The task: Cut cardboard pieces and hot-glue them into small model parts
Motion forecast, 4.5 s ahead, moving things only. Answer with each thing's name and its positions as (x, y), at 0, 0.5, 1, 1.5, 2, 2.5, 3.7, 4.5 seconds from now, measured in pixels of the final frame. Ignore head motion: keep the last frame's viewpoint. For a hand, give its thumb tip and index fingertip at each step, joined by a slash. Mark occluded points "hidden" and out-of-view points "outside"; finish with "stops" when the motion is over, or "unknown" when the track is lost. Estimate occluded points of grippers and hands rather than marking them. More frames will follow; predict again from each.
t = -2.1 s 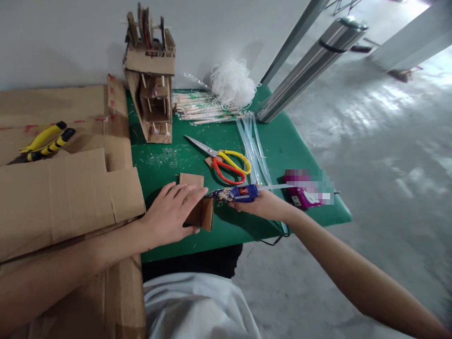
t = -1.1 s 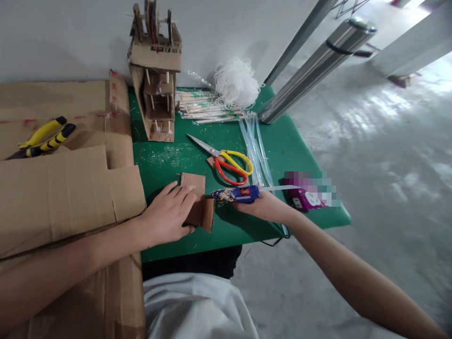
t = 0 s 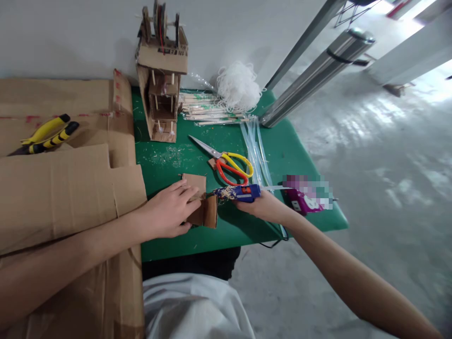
blue hot glue gun: (241, 193) (242, 191) (242, 189) (241, 188) (241, 188) (241, 186) (240, 184) (239, 183)
right hand: (239, 206)/(235, 210) (236, 204)/(236, 210) (235, 200)/(238, 205) (235, 199)/(236, 203) (234, 199)/(235, 200) (236, 200)/(237, 202) (234, 196)/(235, 196) (232, 195)/(242, 200)

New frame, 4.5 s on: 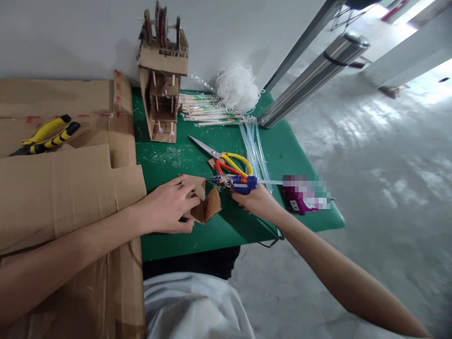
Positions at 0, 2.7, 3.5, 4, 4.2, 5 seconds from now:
blue hot glue gun: (238, 183) (306, 144) (311, 142) (302, 146) stops
L-shaped cardboard assembly: (206, 208) (206, 194) (207, 196) (206, 194) (205, 192) (203, 188)
left hand: (193, 219)/(195, 206) (196, 203)/(195, 204) (195, 204)/(194, 202) (196, 205)/(195, 203) (198, 202)/(194, 202) (199, 194)/(196, 200)
right hand: (231, 195)/(241, 199) (297, 158)/(307, 153) (272, 146)/(270, 146) (218, 209)/(218, 179) (208, 204)/(205, 173) unknown

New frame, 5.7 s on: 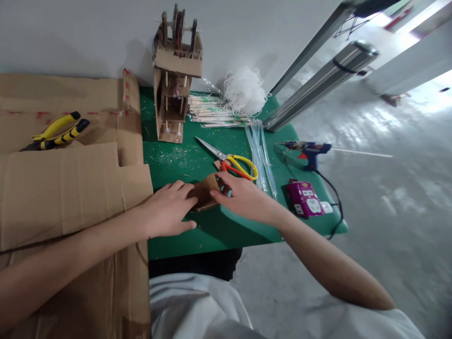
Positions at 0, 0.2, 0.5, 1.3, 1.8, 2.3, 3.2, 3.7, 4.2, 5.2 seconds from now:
L-shaped cardboard assembly: (206, 196) (210, 204) (219, 213) (218, 213) (218, 212) (218, 213) (217, 216) (216, 216) (220, 188) (215, 178)
flat cardboard square: (200, 190) (202, 191) (207, 195) (205, 198) (205, 197) (205, 197) (204, 198) (204, 196) (212, 173) (195, 167)
left hand: (196, 224)/(194, 206) (195, 225)/(195, 212) (199, 223)/(199, 217) (196, 222)/(195, 224) (196, 222)/(197, 222) (197, 220)/(198, 219) (194, 221)/(197, 222) (195, 219)/(199, 218) (193, 196)/(201, 193) (184, 162)/(186, 163)
right hand: (213, 191)/(211, 182) (216, 191)/(225, 197) (218, 193)/(222, 199) (217, 193)/(219, 201) (216, 194)/(217, 201) (217, 198)/(216, 203) (210, 196)/(202, 200) (203, 195)/(198, 193) (241, 174)/(225, 166) (214, 179)/(213, 160)

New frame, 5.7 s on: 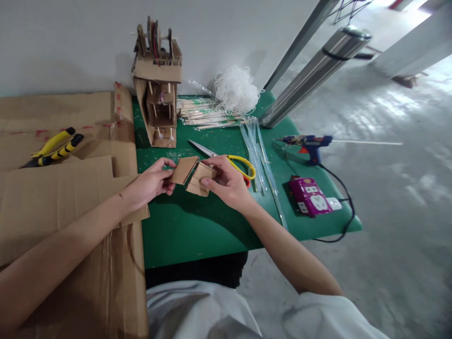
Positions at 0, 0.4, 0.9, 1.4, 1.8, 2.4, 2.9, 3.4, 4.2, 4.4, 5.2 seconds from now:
L-shaped cardboard assembly: (199, 181) (200, 178) (212, 196) (216, 212) (215, 221) (215, 221) (215, 221) (215, 221) (215, 221) (215, 221) (210, 220)
flat cardboard square: (184, 170) (186, 167) (191, 172) (193, 192) (194, 196) (194, 197) (193, 199) (193, 202) (195, 203) (194, 204) (198, 192)
left hand: (175, 171)/(173, 167) (182, 184)/(184, 161) (180, 173)/(180, 181) (189, 187)/(180, 198) (191, 191)/(181, 202) (190, 191)/(179, 202) (190, 193)/(176, 202) (190, 195)/(176, 204) (192, 198)/(178, 206) (193, 198)/(179, 207) (190, 189)/(188, 181)
right hand: (202, 182)/(202, 164) (202, 181)/(205, 164) (215, 174)/(213, 178) (205, 187)/(205, 180) (202, 185)/(201, 188) (204, 185)/(202, 189) (201, 186)/(201, 190) (201, 186)/(200, 191) (204, 187)/(203, 192) (201, 187)/(201, 191) (208, 177)/(207, 181)

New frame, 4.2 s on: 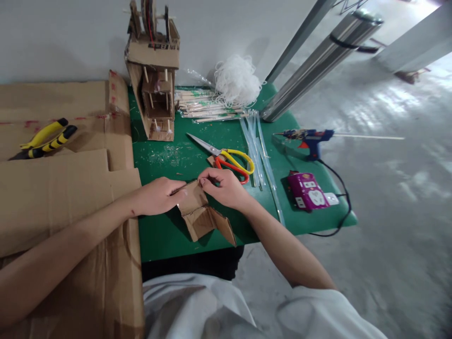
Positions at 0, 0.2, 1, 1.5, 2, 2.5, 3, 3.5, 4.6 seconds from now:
L-shaped cardboard assembly: (210, 223) (210, 223) (207, 214) (198, 213) (192, 210) (185, 210) (198, 213) (201, 210) (203, 202)
flat cardboard square: (191, 198) (190, 199) (195, 187) (194, 186) (192, 186) (190, 188) (193, 184) (198, 179) (237, 145)
left hand: (189, 192)/(174, 200) (190, 192)/(175, 201) (187, 183)/(185, 175) (182, 176)/(184, 174) (177, 177)/(182, 176) (178, 178)/(180, 178) (178, 177)/(178, 171) (177, 175)/(179, 170) (176, 176)/(182, 174)
right hand: (201, 181)/(201, 187) (198, 181)/(199, 185) (206, 171)/(204, 175) (197, 181)/(200, 185) (192, 188)/(196, 188) (190, 194)/(197, 193) (197, 180)/(202, 185) (203, 172)/(209, 179) (248, 144)/(246, 152)

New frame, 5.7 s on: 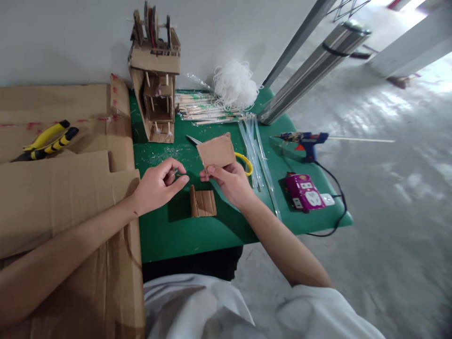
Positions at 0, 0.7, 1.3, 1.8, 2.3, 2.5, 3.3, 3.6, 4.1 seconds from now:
flat cardboard square: (217, 153) (202, 163) (200, 165) (201, 164) (203, 164) (204, 165) (199, 170) (201, 168) (204, 166)
left hand: (186, 178)/(182, 176) (186, 178)/(181, 177) (183, 179)/(181, 180) (181, 176)/(179, 178) (179, 171)/(175, 173) (180, 176)/(179, 173) (180, 174)/(177, 178) (175, 169)/(172, 173) (171, 163)/(168, 169)
right hand: (207, 167)/(206, 170) (192, 177)/(187, 175) (194, 178)/(189, 179) (195, 178)/(191, 185) (198, 177)/(194, 186) (198, 178)/(194, 186) (197, 182)/(194, 188) (199, 181)/(195, 186) (204, 179)/(201, 189)

